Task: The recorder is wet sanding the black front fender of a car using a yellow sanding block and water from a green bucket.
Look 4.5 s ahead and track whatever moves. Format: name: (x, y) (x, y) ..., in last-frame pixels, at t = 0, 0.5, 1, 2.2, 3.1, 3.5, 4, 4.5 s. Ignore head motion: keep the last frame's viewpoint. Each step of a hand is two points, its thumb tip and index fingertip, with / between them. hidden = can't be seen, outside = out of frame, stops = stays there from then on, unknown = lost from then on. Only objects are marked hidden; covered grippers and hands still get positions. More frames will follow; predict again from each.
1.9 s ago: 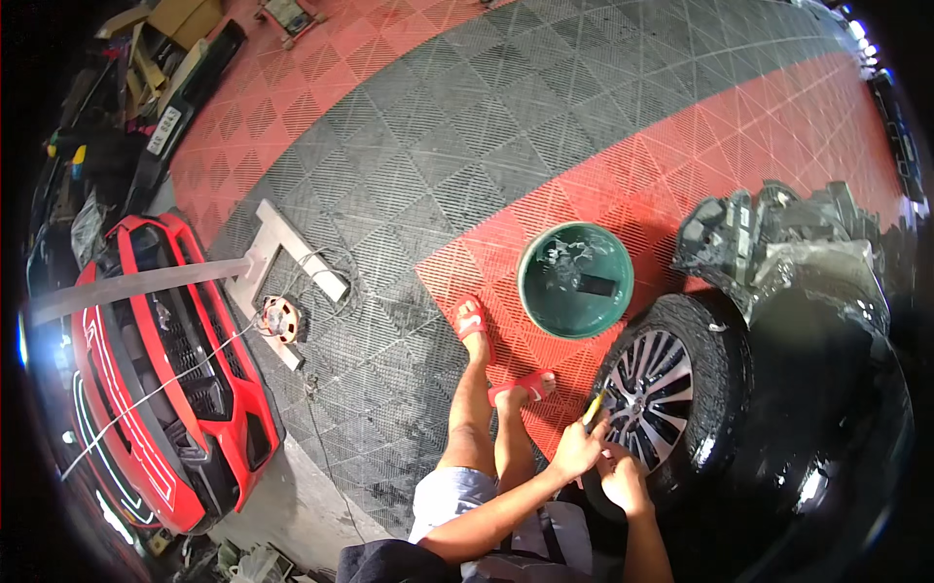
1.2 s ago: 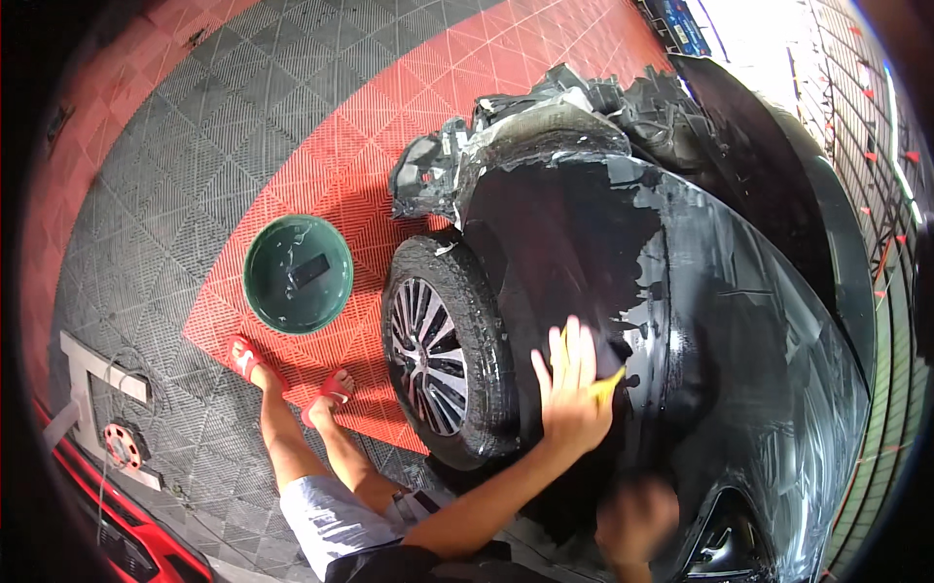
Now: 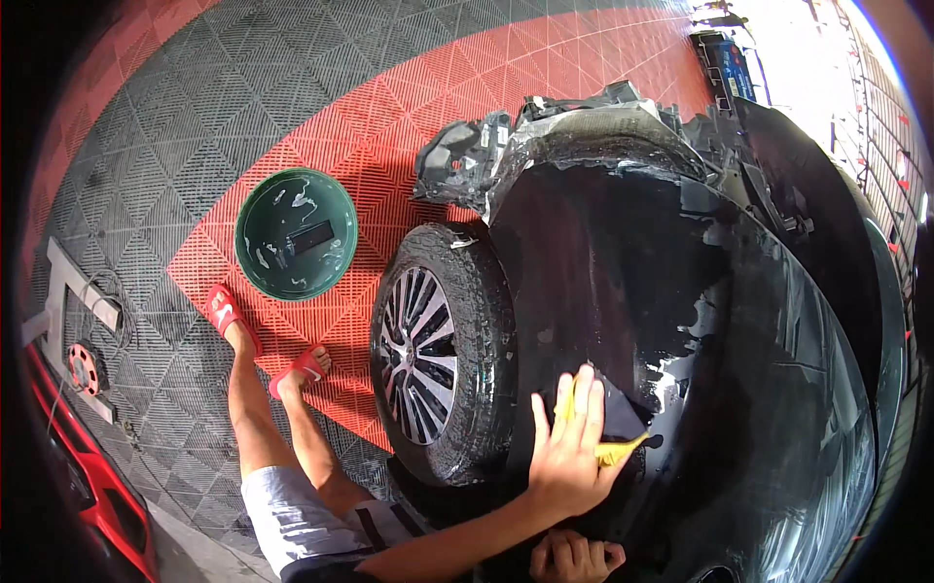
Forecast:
yellow and dark gray sandpaper sheet: (609, 421) (595, 371) (478, 515) (429, 473) (449, 459) (474, 480) (472, 437) (431, 387)
left hand: (628, 419)/(594, 350) (594, 425)/(576, 360) (460, 540)/(476, 506) (386, 501)/(403, 493) (453, 453)/(468, 439) (480, 492)/(499, 484) (474, 430)/(506, 422) (442, 375)/(463, 395)
right hand: (560, 539)/(563, 540) (554, 540)/(560, 538) (529, 533)/(578, 513) (454, 499)/(458, 477) (475, 505)/(497, 472) (506, 496)/(510, 489) (526, 453)/(526, 445) (478, 417)/(486, 411)

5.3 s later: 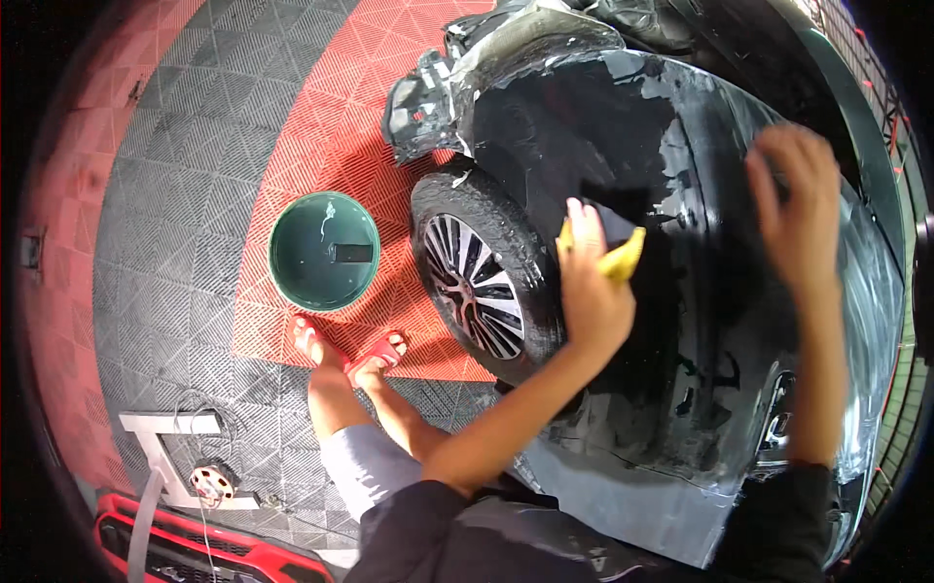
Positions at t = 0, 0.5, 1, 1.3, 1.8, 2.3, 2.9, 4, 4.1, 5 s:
yellow and dark gray sandpaper sheet: (607, 240) (543, 155) (623, 255) (598, 210) (608, 183) (529, 101) (594, 123) (266, 273) (272, 275) (261, 161)
left hand: (615, 257)/(600, 221) (586, 178)/(536, 157) (634, 246)/(597, 212) (608, 207)/(574, 176) (618, 175)/(566, 143) (577, 119)/(537, 93) (622, 154)/(572, 111) (232, 272)/(255, 276) (231, 257)/(246, 259) (258, 137)/(255, 140)
right hand: (752, 163)/(760, 147) (734, 109)/(767, 84) (747, 108)/(783, 91) (742, 111)/(782, 117) (752, 117)/(788, 123) (728, 115)/(770, 119) (735, 119)/(778, 128) (279, 259)/(281, 254) (277, 260)/(283, 254) (268, 158)/(270, 170)

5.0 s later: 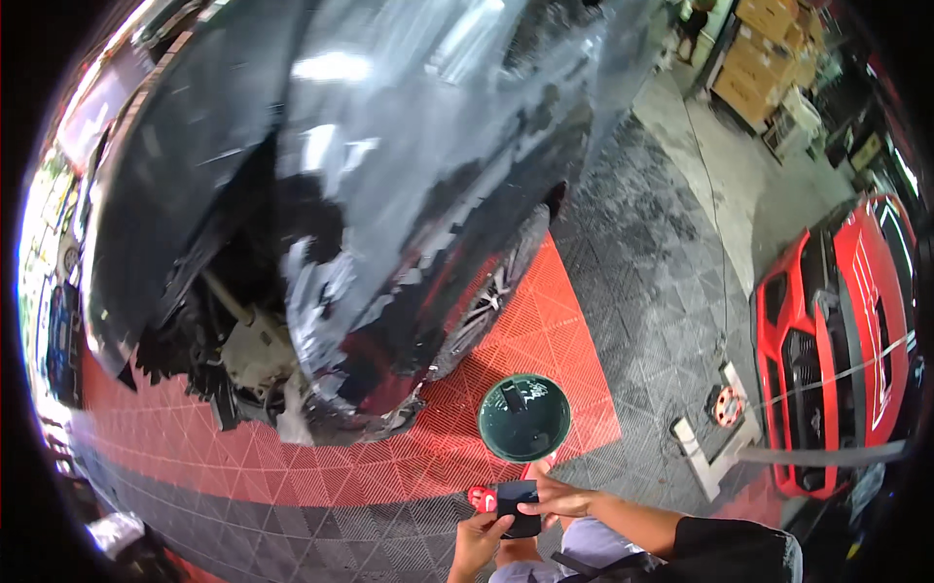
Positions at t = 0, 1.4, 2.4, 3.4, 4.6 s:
yellow and dark gray sandpaper sheet: (518, 509) (502, 425) (380, 206) (556, 71) (587, 71)
left hand: (510, 520)/(508, 520) (386, 502)/(392, 491) (72, 226)/(85, 195) (83, 221)/(100, 206) (90, 220)/(97, 208)
right hand: (518, 508)/(514, 499) (521, 430)/(512, 424) (371, 193)/(438, 149) (522, 72)/(556, 64) (555, 66)/(573, 57)

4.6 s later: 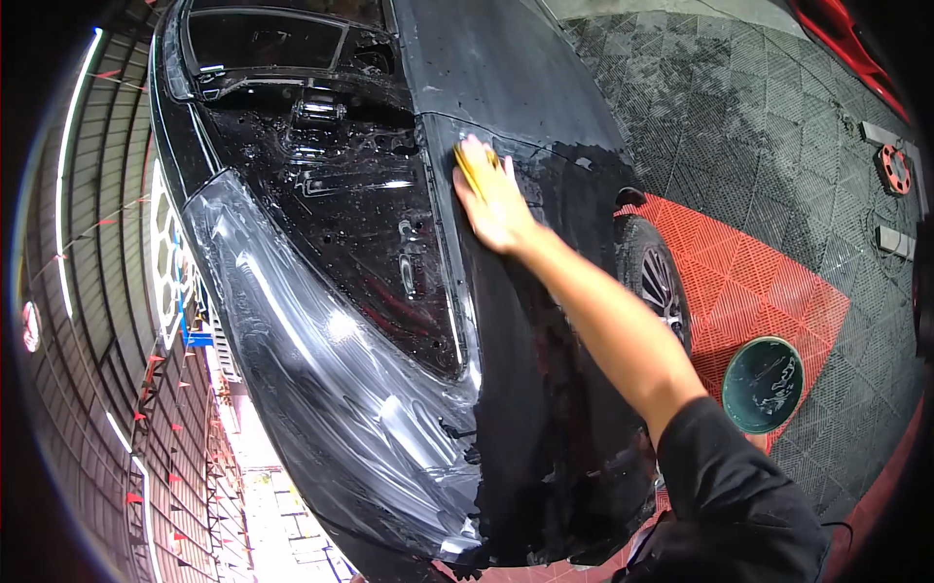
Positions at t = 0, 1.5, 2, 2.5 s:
yellow and dark gray sandpaper sheet: (470, 165) (411, 154) (423, 131) (451, 280)
right hand: (451, 209)/(448, 171) (402, 157)/(443, 138) (402, 158)/(447, 147) (445, 293)/(444, 255)

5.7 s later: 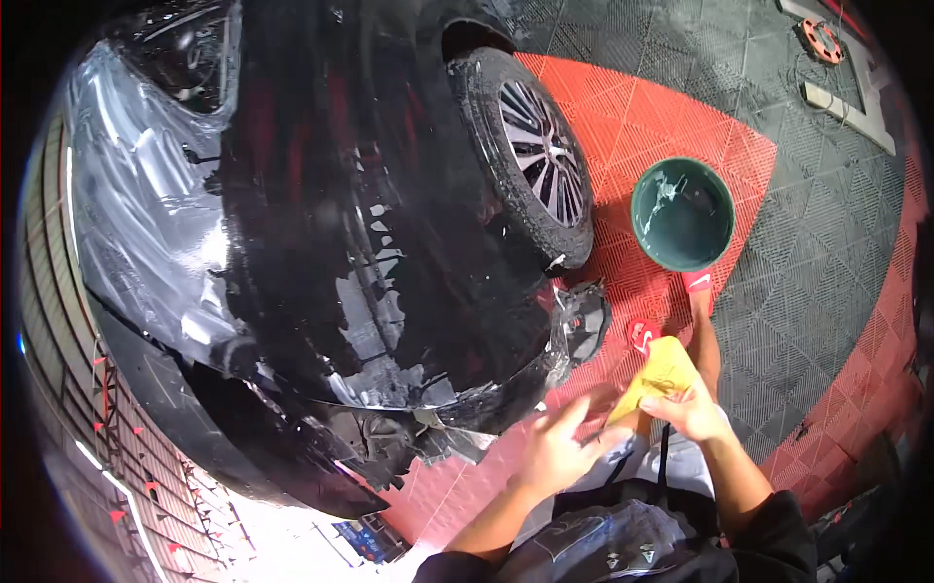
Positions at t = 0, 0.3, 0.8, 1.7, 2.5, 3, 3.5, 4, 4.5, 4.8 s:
yellow and dark gray sandpaper sheet: (657, 379) (660, 342) (689, 272) (702, 221) (385, 197) (360, 143) (391, 357) (384, 364) (352, 214) (378, 302)
left hand: (612, 416)/(609, 394) (630, 380)/(633, 377) (661, 316)/(664, 275) (655, 356)/(651, 344) (212, 485)/(175, 444) (203, 468)/(185, 431) (200, 483)/(183, 444) stops
right hand: (646, 400)/(640, 360) (666, 377)/(662, 335) (687, 289)/(673, 282) (700, 224)/(695, 231) (371, 233)/(376, 179) (364, 201)/(357, 158) (382, 351)/(380, 297) (377, 367)/(367, 324) (353, 286)/(349, 226) (388, 342)/(369, 287)

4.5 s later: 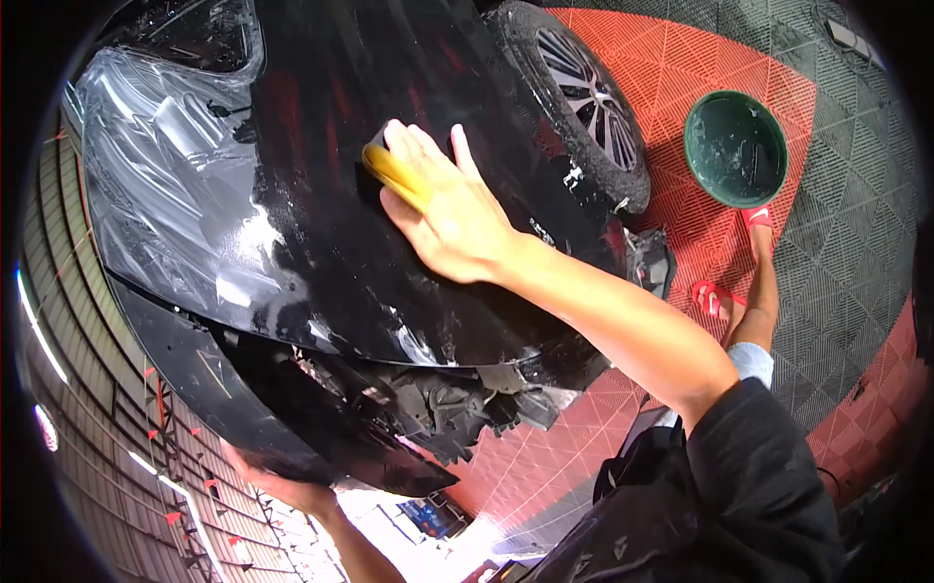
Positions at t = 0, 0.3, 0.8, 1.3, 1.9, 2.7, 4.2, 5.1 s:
yellow and dark gray sandpaper sheet: (391, 171) (431, 262) (452, 290) (434, 245) (429, 281) (470, 229) (443, 148) (473, 270)
left hand: (256, 484)/(226, 442) (253, 487)/(224, 448) (254, 490)/(225, 450) (254, 486)/(226, 444) (253, 487)/(225, 447) (254, 485)/(227, 444) (257, 478)/(229, 451) (253, 494)/(231, 462)
right hand: (401, 247)/(389, 184) (446, 305)/(419, 247) (443, 291)/(433, 224) (442, 294)/(420, 239) (432, 309)/(410, 270) (485, 276)/(463, 241) (445, 208)/(435, 168) (462, 279)/(446, 232)

